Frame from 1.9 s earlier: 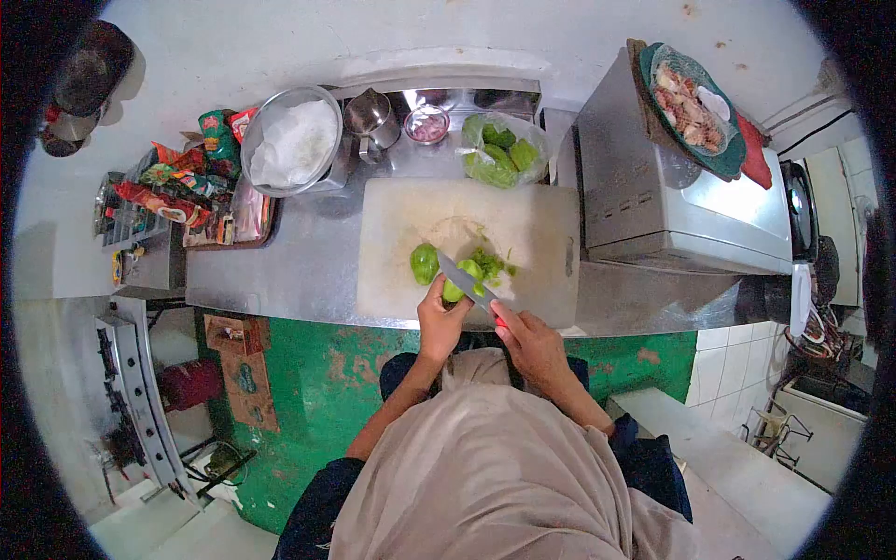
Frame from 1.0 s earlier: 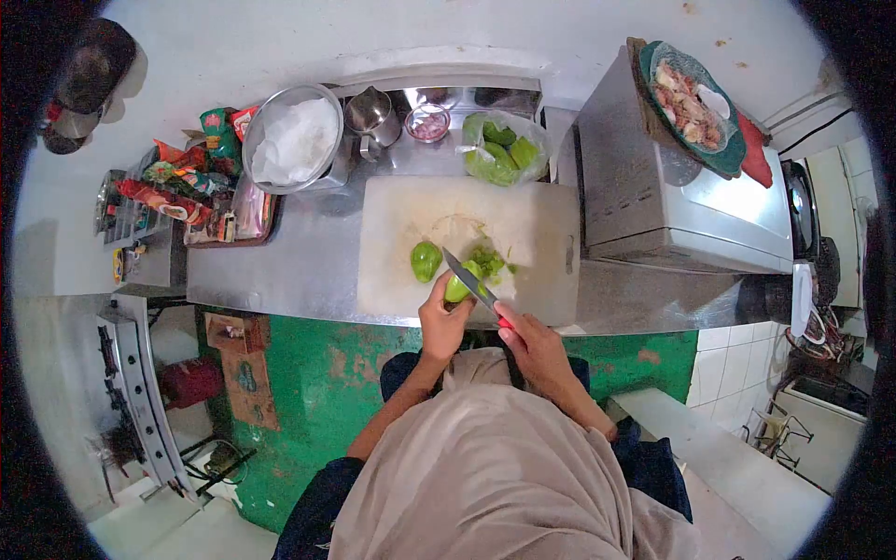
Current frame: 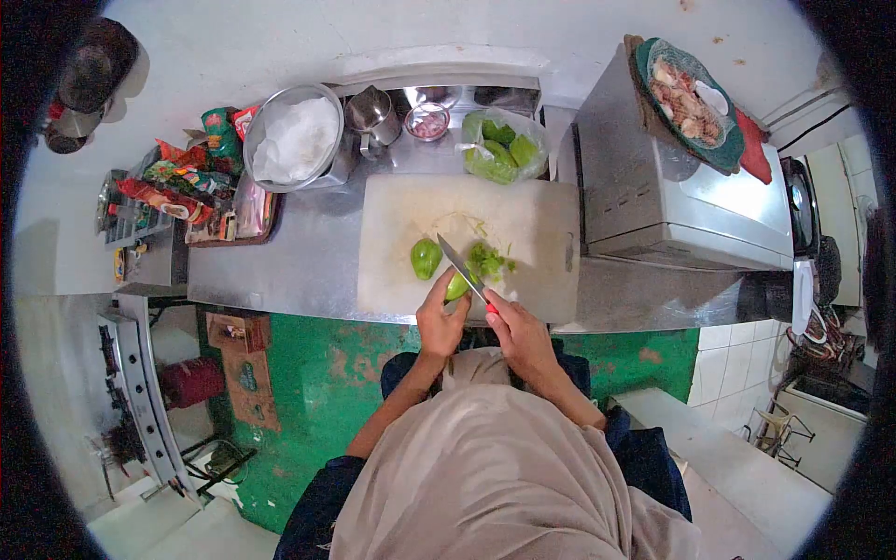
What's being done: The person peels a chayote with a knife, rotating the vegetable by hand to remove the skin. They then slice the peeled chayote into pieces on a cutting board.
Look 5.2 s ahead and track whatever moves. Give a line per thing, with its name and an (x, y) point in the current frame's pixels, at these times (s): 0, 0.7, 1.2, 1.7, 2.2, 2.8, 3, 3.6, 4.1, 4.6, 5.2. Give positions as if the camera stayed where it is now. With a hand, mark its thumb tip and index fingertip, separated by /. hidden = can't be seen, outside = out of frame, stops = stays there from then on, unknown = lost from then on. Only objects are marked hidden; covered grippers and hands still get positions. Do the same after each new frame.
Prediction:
red-handled knife: (475, 286) (483, 291) (478, 294) (474, 286) (471, 276) (479, 283) (479, 280) (502, 268) (514, 285) (554, 293) (520, 292)
green chayote: (456, 286) (449, 281) (448, 278) (450, 280) (452, 278) (449, 273) (451, 274) (484, 304) (480, 290) (473, 278) (390, 236)
left hand: (465, 295)/(450, 266) (462, 292)/(452, 269) (460, 290)/(449, 266) (464, 293)/(452, 267) (468, 291)/(453, 265) (463, 286)/(448, 262) (464, 289)/(450, 262) (480, 327)/(499, 272) (478, 310)/(496, 257) (477, 289)/(468, 249) (386, 239)/(381, 223)
right hand: (491, 317)/(489, 290) (499, 326)/(497, 298) (496, 332)/(491, 304) (490, 322)/(487, 293) (487, 306)/(486, 278) (498, 320)/(493, 294) (498, 316)/(494, 289) (514, 301)/(523, 262) (528, 318)/(536, 283) (568, 321)/(576, 293) (533, 318)/(535, 296)

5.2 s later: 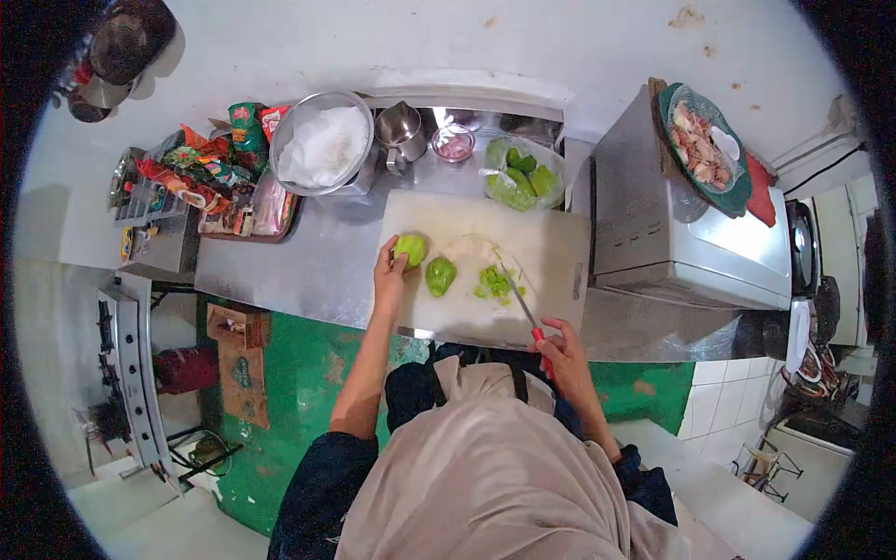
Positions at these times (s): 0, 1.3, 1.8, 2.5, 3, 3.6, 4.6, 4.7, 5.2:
red-handled knife: (529, 316) (537, 314) (554, 272) (512, 309) (510, 330) (494, 338) (489, 335) (488, 333) (483, 319)
green chayote: (440, 276) (457, 285) (508, 294) (482, 292) (481, 294) (469, 288) (474, 288) (476, 288) (487, 294)
left hand: (403, 253)/(399, 237) (463, 276)/(449, 267) (489, 285)/(502, 274) (464, 276)/(495, 263) (458, 269)/(480, 277) (448, 262)/(467, 271) (456, 274)/(476, 268) (459, 275)/(478, 268) (472, 281)/(494, 266)
right hand: (539, 342)/(543, 321) (536, 339)/(546, 317) (527, 298)/(555, 266) (522, 345)/(525, 313) (521, 366)/(522, 334) (507, 375)/(506, 340) (500, 371)/(501, 336) (499, 370)/(500, 335) (494, 363)/(497, 327)

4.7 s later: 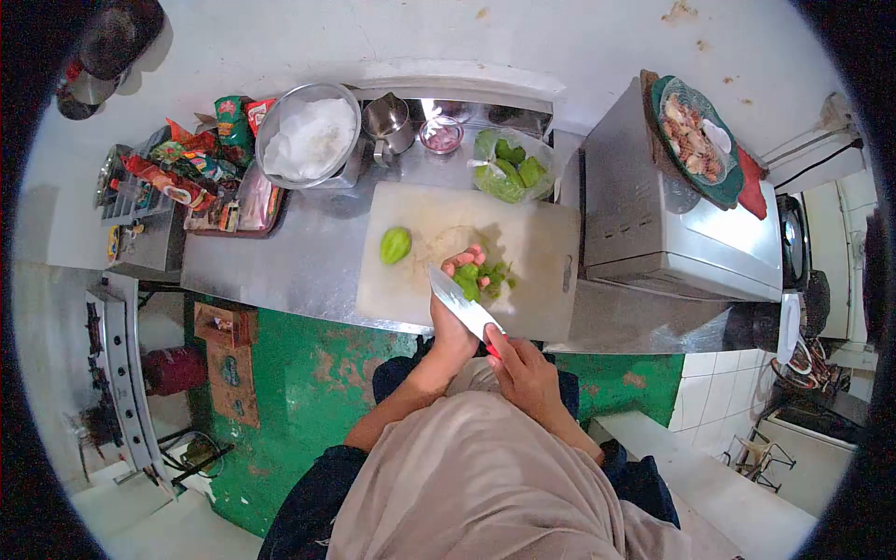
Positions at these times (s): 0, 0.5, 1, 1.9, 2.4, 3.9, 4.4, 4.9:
red-handled knife: (479, 325) (474, 311) (475, 315) (481, 313) (483, 305) stops
left hand: (448, 267)/(468, 259) (462, 272)/(484, 257) (457, 267)/(485, 244) (445, 260)/(478, 239) (450, 261)/(484, 241) (450, 273)/(478, 245) stops
right hand: (491, 363)/(491, 327) (485, 356)/(488, 319) (486, 358)/(487, 321) (494, 353)/(494, 318) (496, 348)/(498, 310) (503, 349)/(500, 316) stops

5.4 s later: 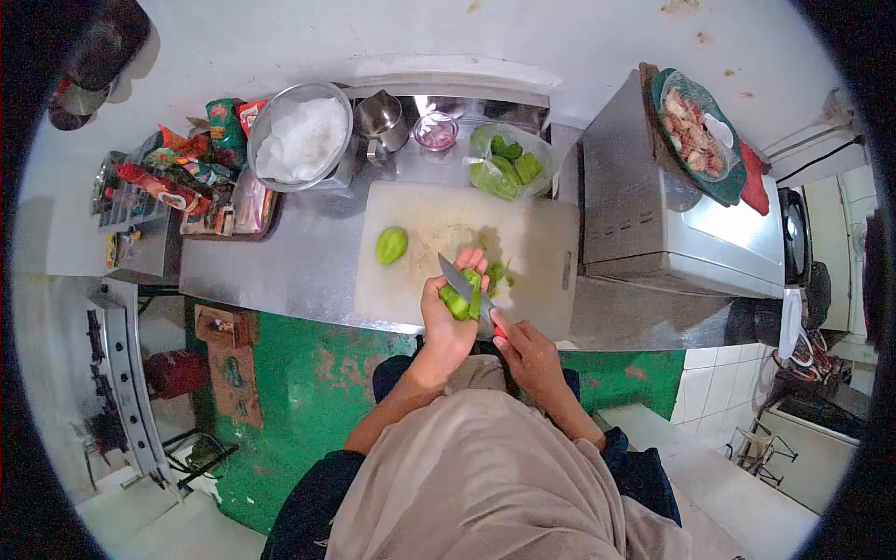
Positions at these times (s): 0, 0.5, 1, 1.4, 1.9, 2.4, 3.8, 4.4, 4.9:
red-handled knife: (483, 305) (490, 297) (486, 310) (486, 310) (506, 305) (511, 304) (508, 301) (506, 296) (503, 292)
left hand: (446, 273)/(470, 250) (440, 275)/(462, 252) (441, 272)/(461, 249) (441, 274)/(462, 252) (433, 263)/(456, 264) (445, 260)/(464, 254) (456, 267)/(473, 264) stops
right hand: (498, 342)/(495, 310) (499, 337)/(500, 306) (502, 346)/(498, 314) (498, 345)/(497, 315) (524, 326)/(514, 306) (527, 324)/(516, 306) (526, 318)/(512, 310) (520, 313)/(509, 302) (519, 310)/(507, 301)

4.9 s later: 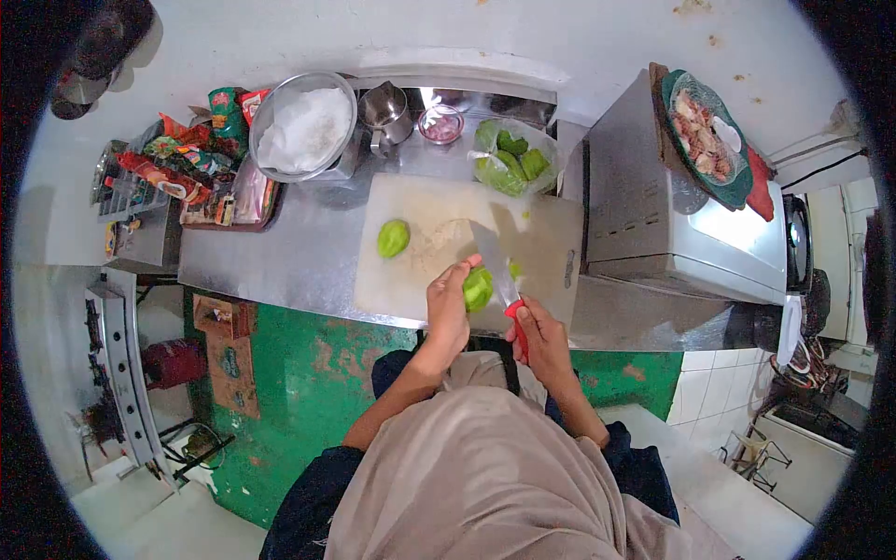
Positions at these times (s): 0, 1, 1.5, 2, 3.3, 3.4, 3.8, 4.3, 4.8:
red-handled knife: (507, 290) (504, 292) (502, 289) (498, 292) (526, 300) (533, 309) (552, 277) (548, 263) (579, 265)
green chayote: (477, 288) (477, 286) (477, 286) (473, 287) (473, 285) (475, 286) (488, 293) (501, 284) (517, 283)
left hand: (464, 264)/(478, 257) (463, 260)/(476, 261) (461, 260)/(477, 262) (452, 258)/(474, 257) (473, 311)/(492, 261) (469, 306)/(483, 256) (495, 294)/(496, 253) (492, 297)/(497, 252) (486, 270)/(484, 256)
right hand: (522, 308)/(511, 298) (520, 305)/(507, 298) (519, 302)/(507, 297) (519, 301)/(503, 304) (534, 335)/(546, 299) (545, 343)/(557, 307) (528, 302)/(552, 272) (517, 283)/(547, 253) (539, 289)/(562, 272)

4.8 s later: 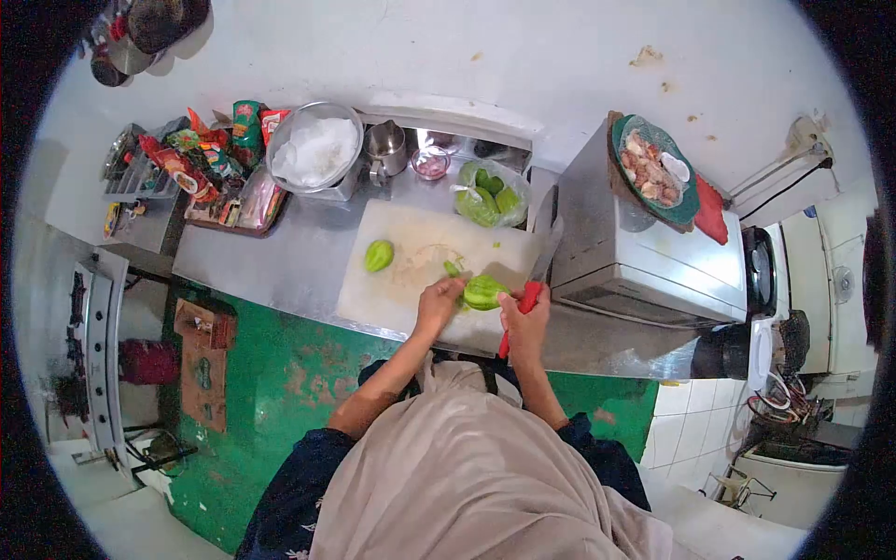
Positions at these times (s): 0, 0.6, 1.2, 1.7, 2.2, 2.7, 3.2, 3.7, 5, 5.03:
red-handled knife: (538, 277) (542, 278) (502, 273) (478, 297) (439, 314) (432, 304) (431, 293) (441, 312) (439, 322) (439, 322)
green chayote: (483, 291) (486, 289) (460, 276) (442, 272) (415, 265) (416, 263) (429, 268) (420, 268) (424, 279) (424, 279)
left hand: (458, 288)/(458, 277) (458, 281)/(464, 270) (441, 255)/(465, 247) (426, 242)/(440, 243) (399, 237)/(415, 236) (401, 236)/(422, 231) (412, 243)/(438, 241) (406, 242)/(422, 239) (413, 255)/(423, 255) (413, 255)/(424, 255)
right hand: (502, 296)/(524, 285) (508, 295)/(526, 290) (468, 297)/(485, 285) (482, 338)/(488, 303) (449, 352)/(445, 316) (443, 341)/(438, 308) (441, 329)/(437, 296) (453, 347)/(449, 313) (453, 352)/(449, 321) (454, 353)/(449, 321)

